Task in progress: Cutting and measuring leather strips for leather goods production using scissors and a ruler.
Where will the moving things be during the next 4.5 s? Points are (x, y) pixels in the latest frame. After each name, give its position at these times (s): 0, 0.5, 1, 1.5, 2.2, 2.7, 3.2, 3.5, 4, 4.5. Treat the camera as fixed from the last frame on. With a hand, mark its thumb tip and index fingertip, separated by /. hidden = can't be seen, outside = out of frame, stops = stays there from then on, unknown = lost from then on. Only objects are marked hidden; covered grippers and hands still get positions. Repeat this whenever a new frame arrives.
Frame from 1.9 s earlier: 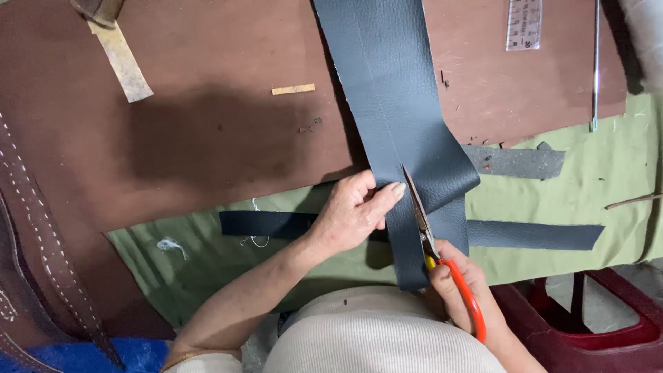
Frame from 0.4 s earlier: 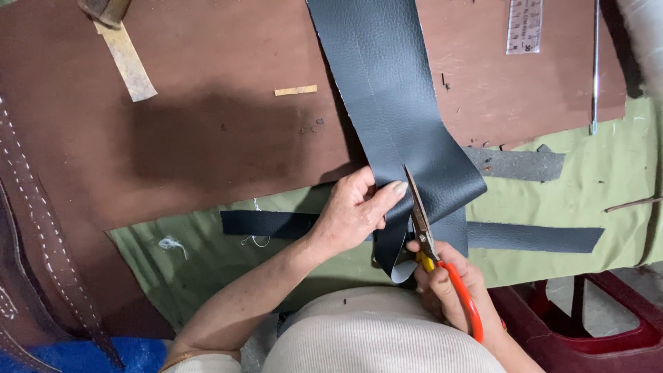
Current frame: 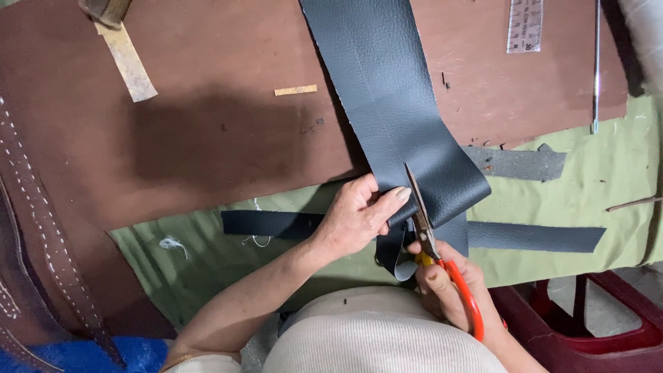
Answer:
wide black leather piece: (397, 130) (392, 128) (393, 130) (393, 130) (392, 132) (392, 132) (389, 135) (389, 137) stops
left hand: (405, 191)/(395, 206) (402, 197)/(391, 212) (390, 175)/(371, 194) (389, 176)/(376, 192) (388, 180)/(376, 195) (390, 180)/(379, 194) (390, 188)/(379, 201) (389, 175)/(375, 193) (386, 176)/(381, 191) (386, 182)/(375, 197)
right hand: (431, 270)/(408, 251) (431, 267)/(406, 248) (434, 271)/(408, 252) (431, 271)/(406, 251) (442, 259)/(403, 249) (427, 269)/(402, 252) (429, 263)/(403, 252) (440, 266)/(404, 254) (425, 270)/(403, 257) (433, 269)/(401, 254)

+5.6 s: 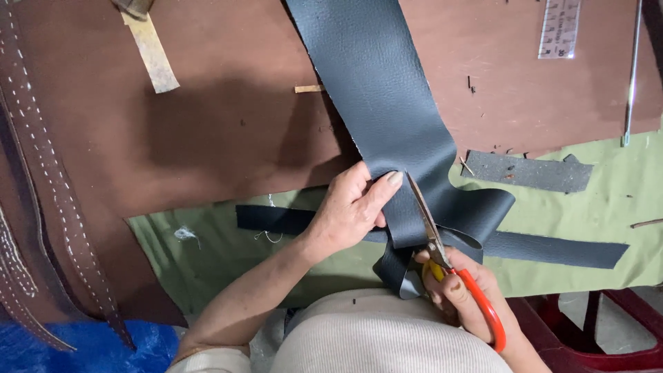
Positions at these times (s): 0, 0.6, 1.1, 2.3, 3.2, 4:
left hand: (399, 176)/(387, 193) (402, 181)/(395, 195) (401, 186)/(393, 198) (395, 181)/(389, 198) (395, 191)/(381, 209) (392, 183)/(387, 199)
right hand: (448, 277)/(414, 262) (453, 278)/(412, 258) (430, 279)/(416, 264) (445, 277)/(410, 258) (440, 277)/(432, 285) (442, 270)/(412, 258)

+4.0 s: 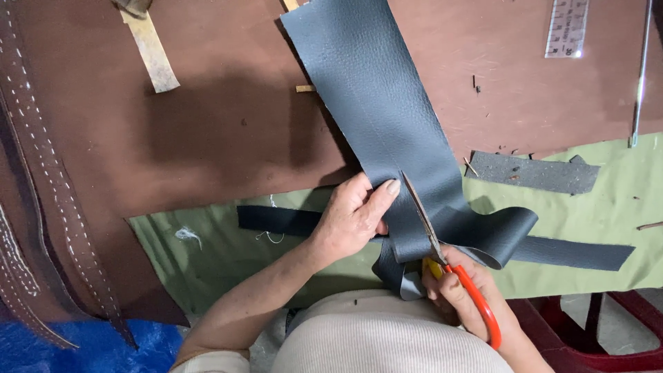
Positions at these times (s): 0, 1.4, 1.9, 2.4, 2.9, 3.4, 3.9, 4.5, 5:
wide black leather piece: (407, 155) (405, 158) (403, 160) (405, 165) (402, 165) (404, 167) (404, 167) (405, 171) (409, 175)
left hand: (395, 185)/(390, 201) (392, 184)/(374, 207) (397, 190)/(380, 213) (398, 192)/(373, 212) (397, 193)/(375, 214) (390, 178)/(375, 200) (389, 183)/(373, 204) (392, 188)/(376, 209) (397, 195)/(378, 214)
right hand: (445, 272)/(415, 260) (437, 278)/(418, 280) (426, 277)/(414, 271) (445, 282)/(412, 260) (436, 280)/(413, 262) (439, 278)/(410, 260) (440, 280)/(411, 264) (430, 279)/(411, 261) (424, 277)/(414, 268)

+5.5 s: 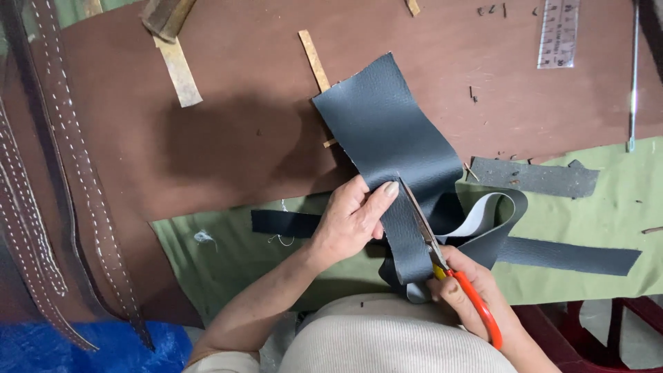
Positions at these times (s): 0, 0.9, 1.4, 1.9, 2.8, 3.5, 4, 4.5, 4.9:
orange-handled scissors: (440, 262) (443, 176) (426, 186) (428, 192) (429, 194) (431, 193) (432, 190) (429, 198) (433, 197)
wide black leather piece: (416, 183) (428, 87) (419, 103) (415, 110) (413, 113) (420, 118) (422, 119) (422, 125) (423, 126)
left hand: (394, 187)/(382, 206) (406, 60)/(404, 73) (384, 78)/(384, 71) (381, 95)/(378, 99) (380, 97)/(368, 109) (391, 108)/(377, 113) (393, 113)/(384, 114) (385, 101)/(382, 106) (387, 102)/(390, 97)
right hand: (447, 281)/(419, 266) (426, 180)/(411, 192) (417, 194)/(420, 213) (432, 200)/(404, 205) (418, 209)/(409, 207) (425, 205)/(417, 215) (424, 200)/(428, 223) (426, 214)/(414, 215) (418, 213)/(421, 218)

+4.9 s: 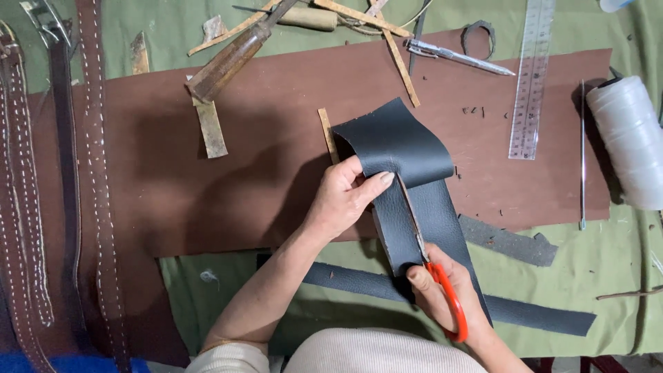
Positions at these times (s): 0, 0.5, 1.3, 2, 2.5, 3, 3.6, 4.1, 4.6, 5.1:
left hand: (391, 176)/(393, 171) (394, 179)/(394, 178) (398, 184)/(393, 183) (399, 191)/(398, 177) (393, 179)/(395, 180) (395, 184)/(385, 193) (397, 188)/(388, 197) (394, 179)/(391, 173) (396, 181)/(395, 176) (395, 183)/(389, 182)
right hand: (411, 271)/(412, 274) (419, 266)/(410, 269) (412, 265)/(426, 278) (410, 264)/(422, 276) (417, 271)/(407, 271) (421, 267)/(404, 262) (422, 266)/(404, 259) (410, 267)/(402, 262) (418, 267)/(400, 258) (408, 269)/(399, 256)

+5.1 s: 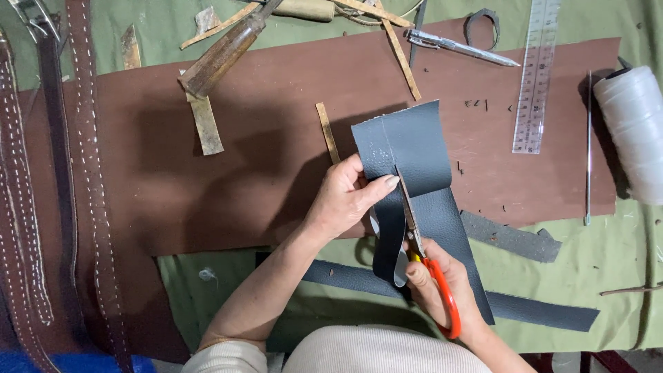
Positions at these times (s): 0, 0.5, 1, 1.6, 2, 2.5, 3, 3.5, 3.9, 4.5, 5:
wide black leather piece: (420, 197) (422, 199) (424, 202) (423, 201) (424, 202) (423, 202) (424, 204) stops
left hand: (395, 180)/(389, 179) (398, 185)/(398, 176) (394, 177)/(397, 174) (392, 171)/(394, 171) (392, 172)/(381, 187) (391, 172)/(376, 188) (388, 167)/(390, 169) (386, 166)/(387, 174) (389, 170)/(375, 184) (397, 177)/(381, 190) (392, 169)/(384, 183)

